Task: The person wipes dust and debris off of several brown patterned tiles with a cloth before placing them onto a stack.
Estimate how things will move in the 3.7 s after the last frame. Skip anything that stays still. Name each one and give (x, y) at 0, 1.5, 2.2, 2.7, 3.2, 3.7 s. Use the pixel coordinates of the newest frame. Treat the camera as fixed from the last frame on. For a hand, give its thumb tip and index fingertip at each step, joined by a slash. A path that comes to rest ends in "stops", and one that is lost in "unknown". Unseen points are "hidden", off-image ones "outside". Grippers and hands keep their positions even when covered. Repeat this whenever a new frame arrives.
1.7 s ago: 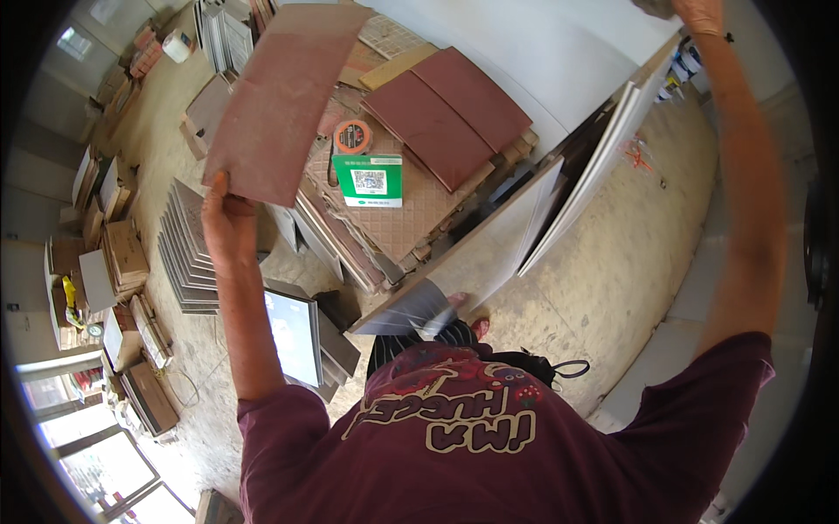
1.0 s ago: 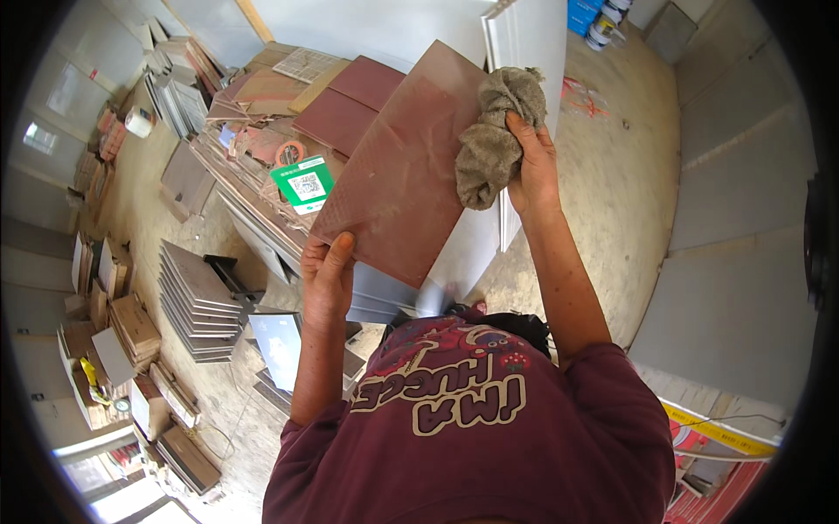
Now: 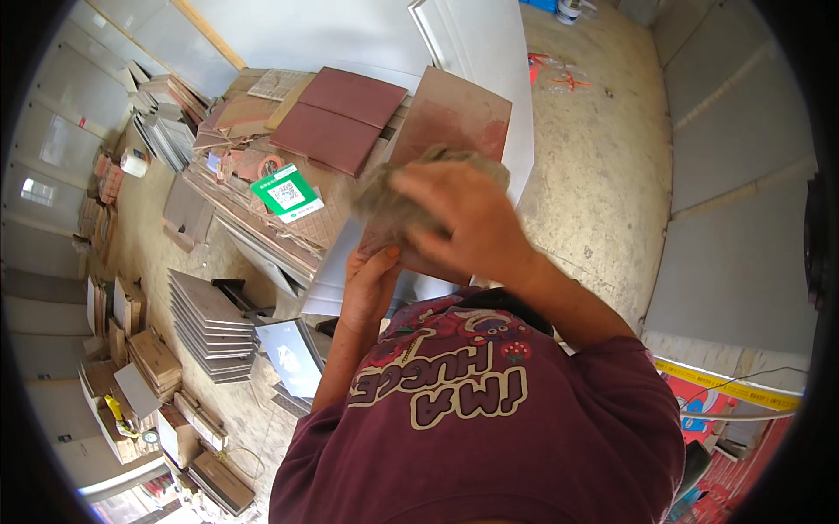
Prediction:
brown patterned tile: (439, 151) (449, 165) (451, 174) (457, 184) (439, 169) (416, 129)
gray-brown cloth rag: (413, 194) (483, 105) (495, 101) (463, 91) (450, 157) (451, 156)
left hand: (390, 251)/(395, 222) (398, 250)/(402, 219) (400, 244)/(402, 211) (406, 257)/(412, 229) (395, 245)/(397, 211) (387, 236)/(384, 203)
right hand: (429, 217)/(418, 174) (495, 139)/(492, 107) (498, 154)/(510, 88) (458, 124)/(461, 80) (457, 200)/(455, 165) (448, 205)/(487, 137)

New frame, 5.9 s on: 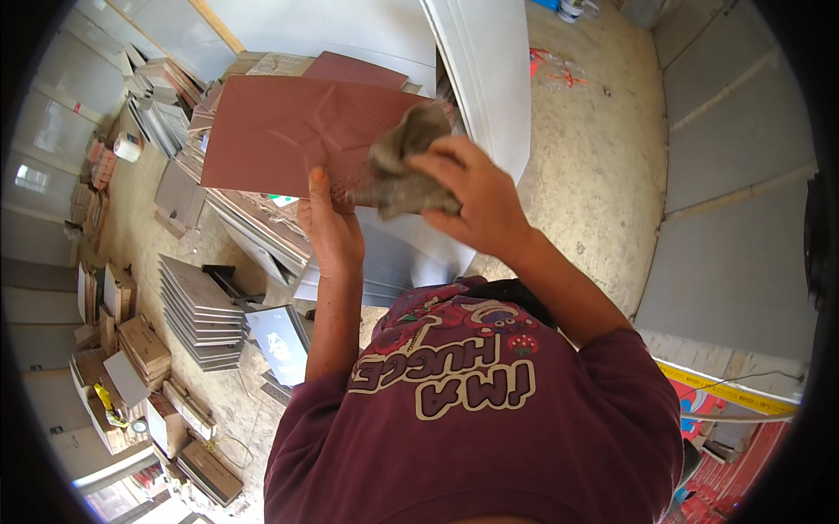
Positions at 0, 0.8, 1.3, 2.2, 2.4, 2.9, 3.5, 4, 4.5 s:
brown patterned tile: (325, 138) (341, 147) (337, 145) (391, 137) (415, 133) (351, 150) (286, 181) (258, 210) (233, 214)
gray-brown cloth rag: (409, 168) (389, 154) (397, 193) (368, 166) (342, 163) (399, 167) (431, 71) outside outside
left hand: (314, 172)/(326, 151) (350, 189)/(363, 174) (340, 184)/(352, 168) (403, 206)/(399, 182) (416, 200)/(413, 178) (363, 186)/(380, 180) (270, 209)/(281, 192) (240, 240)/(249, 223) (215, 241)/(224, 227)
right hand: (434, 209)/(420, 161) (422, 120)/(420, 84) (453, 211)/(424, 196) (404, 181)/(397, 119) (381, 167)/(355, 118) (435, 169)/(417, 129) (464, 55)/(443, 15) outside outside

